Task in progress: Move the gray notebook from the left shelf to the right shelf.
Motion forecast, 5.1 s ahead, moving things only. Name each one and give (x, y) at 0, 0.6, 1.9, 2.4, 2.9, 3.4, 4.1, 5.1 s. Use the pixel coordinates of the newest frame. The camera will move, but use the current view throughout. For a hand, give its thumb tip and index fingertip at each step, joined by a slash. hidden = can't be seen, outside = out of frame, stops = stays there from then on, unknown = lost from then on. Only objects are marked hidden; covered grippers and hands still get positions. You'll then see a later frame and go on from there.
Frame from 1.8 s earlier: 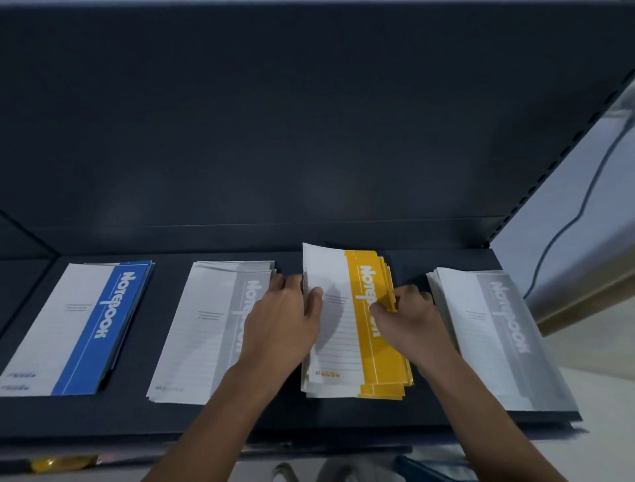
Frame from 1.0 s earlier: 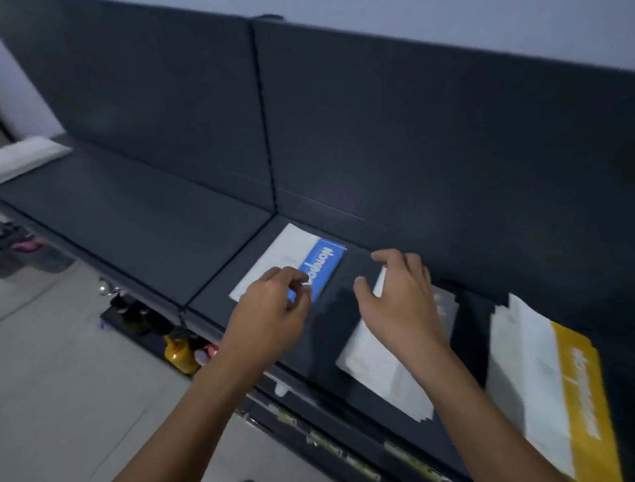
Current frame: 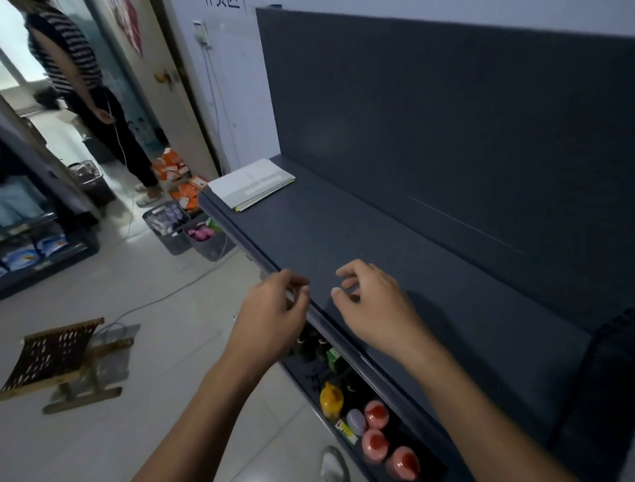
left hand: (306, 284)/(308, 281) (192, 218)/(200, 218) (242, 159)/(244, 163) (240, 163)/(238, 168) (242, 166)/(232, 172) (241, 166)/(241, 165) (241, 167)/(240, 168) (249, 149)/(251, 154)
right hand: (335, 283)/(337, 269) (227, 206)/(230, 201) (261, 181)/(275, 189) (254, 180)/(272, 189) (252, 182)/(263, 194) (248, 179)/(259, 188) (246, 178)/(261, 188) (258, 160)/(263, 174)

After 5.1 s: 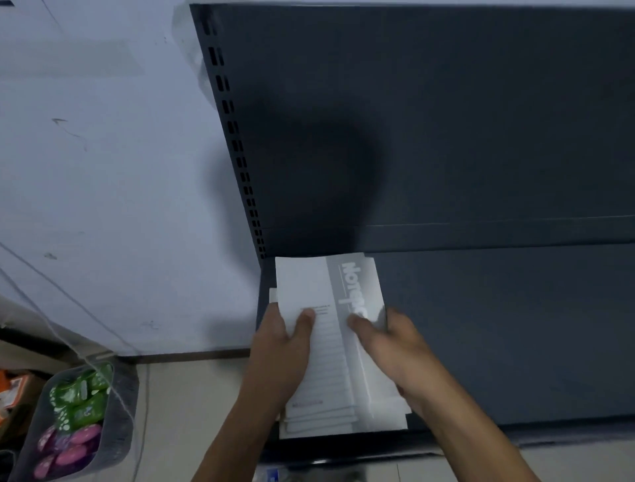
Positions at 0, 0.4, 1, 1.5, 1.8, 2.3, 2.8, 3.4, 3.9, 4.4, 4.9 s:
thin bunch of gray notebooks: (335, 341) (442, 336) outside outside outside outside outside outside outside outside outside
left hand: (305, 303)/(299, 304) (413, 286)/(397, 258) outside outside outside outside outside outside outside outside outside
right hand: (352, 309)/(363, 322) (452, 328)/(453, 308) outside outside outside outside outside outside outside outside outside

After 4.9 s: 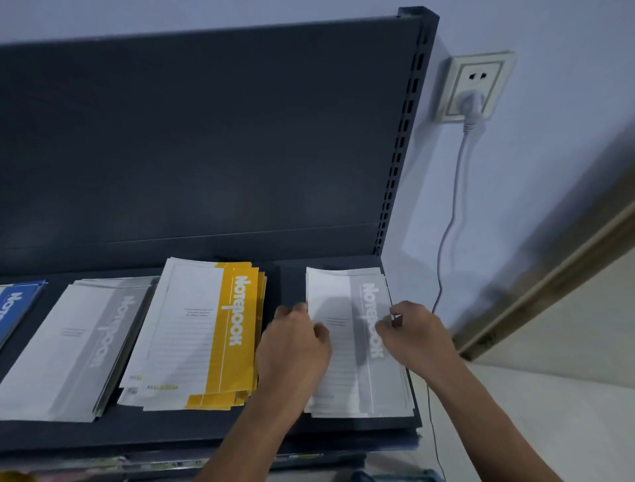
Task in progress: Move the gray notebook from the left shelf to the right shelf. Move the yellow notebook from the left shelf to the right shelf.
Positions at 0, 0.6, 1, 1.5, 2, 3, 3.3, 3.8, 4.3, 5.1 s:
left hand: (319, 313)/(310, 304) (184, 296)/(194, 296) outside outside outside outside outside outside outside outside
right hand: (388, 323)/(394, 334) (256, 292)/(269, 277) outside outside outside outside outside outside outside outside

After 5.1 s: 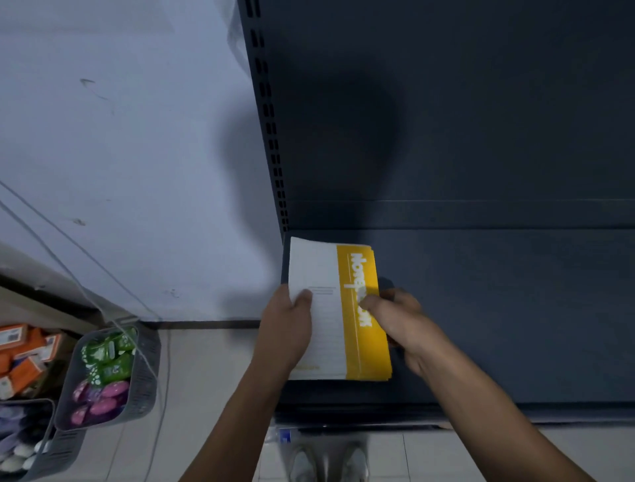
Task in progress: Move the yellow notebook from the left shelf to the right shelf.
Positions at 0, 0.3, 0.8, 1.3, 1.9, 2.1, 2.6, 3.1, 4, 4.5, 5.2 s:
thin bunch of yellow notebooks: (336, 310) (375, 304) (534, 335) outside outside outside outside outside outside outside outside
left hand: (303, 284)/(307, 290) (343, 274)/(343, 280) (522, 300)/(507, 287) outside outside outside outside outside outside outside outside
right hand: (360, 294)/(359, 302) (398, 296)/(395, 303) (586, 353)/(585, 343) outside outside outside outside outside outside outside outside

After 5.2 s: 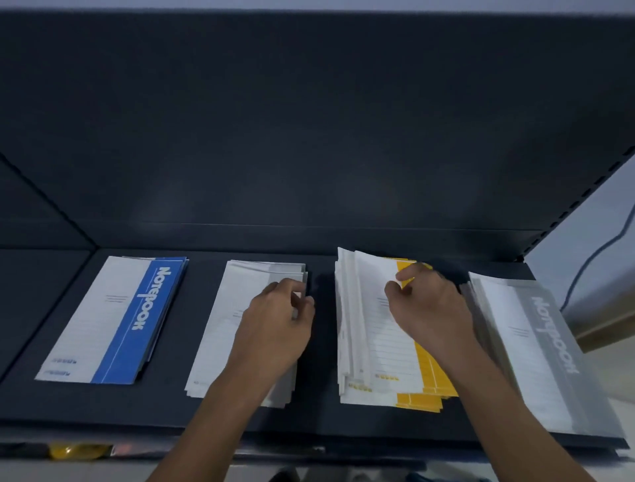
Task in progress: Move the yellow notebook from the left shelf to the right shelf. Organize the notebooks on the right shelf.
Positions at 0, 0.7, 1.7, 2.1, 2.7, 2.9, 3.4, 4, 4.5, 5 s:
stack of blue notebooks: (116, 318) (116, 318) (93, 282) (68, 300) (102, 293) (117, 313) (115, 314) stops
stack of gray notebooks: (246, 331) (246, 331) (246, 331) (246, 331) (246, 331) (246, 331) (246, 331) (246, 331) (246, 339) (214, 285)
left hand: (305, 295)/(305, 285) (67, 279)/(82, 274) (53, 279)/(53, 270) (14, 308)/(25, 279) (72, 309)/(69, 296) (88, 313)/(80, 302) (87, 317)/(63, 316) (188, 313)/(185, 294) (231, 310)/(230, 313) (187, 303)/(190, 274)
right hand: (392, 280)/(395, 275) (144, 275)/(161, 272) (106, 275)/(126, 270) (85, 310)/(90, 288) (109, 315)/(113, 298) (130, 318)/(139, 315) (128, 318)/(152, 312) (250, 306)/(285, 305) (251, 321)/(277, 320) (242, 296)/(248, 268)

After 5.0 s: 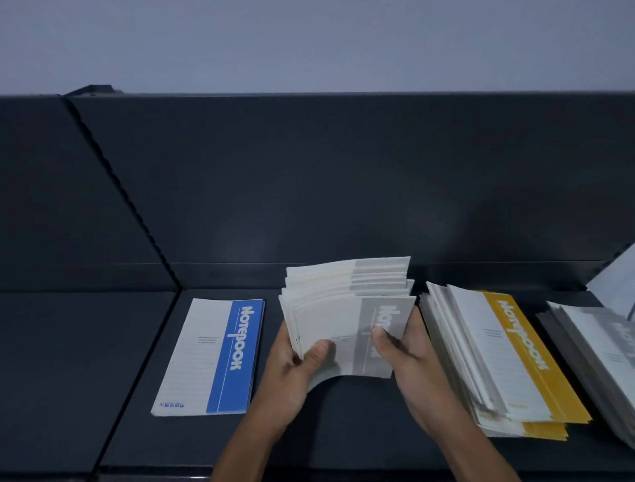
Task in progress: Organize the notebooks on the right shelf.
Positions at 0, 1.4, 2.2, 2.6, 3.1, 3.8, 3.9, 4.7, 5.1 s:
thick stack of yellow notebooks: (501, 360) (501, 360) (501, 360) (478, 364) (451, 366) (478, 337) stops
stack of gray notebooks: (347, 320) (346, 342) (344, 358) stops
left hand: (331, 338)/(320, 311) (321, 333)/(315, 348) (350, 317)/(329, 307) (462, 319)/(425, 325) (492, 334)/(476, 346) (551, 377)/(481, 329) (541, 383)/(484, 327) (534, 365)/(481, 317) (531, 372)/(486, 324)
right hand: (373, 330)/(374, 303) (375, 327)/(369, 326) (417, 296)/(430, 298) (519, 323)/(535, 343) (495, 337)/(512, 346) (531, 380)/(527, 340) (536, 385)/(527, 338) (528, 379)/(524, 342) (527, 380)/(518, 344)

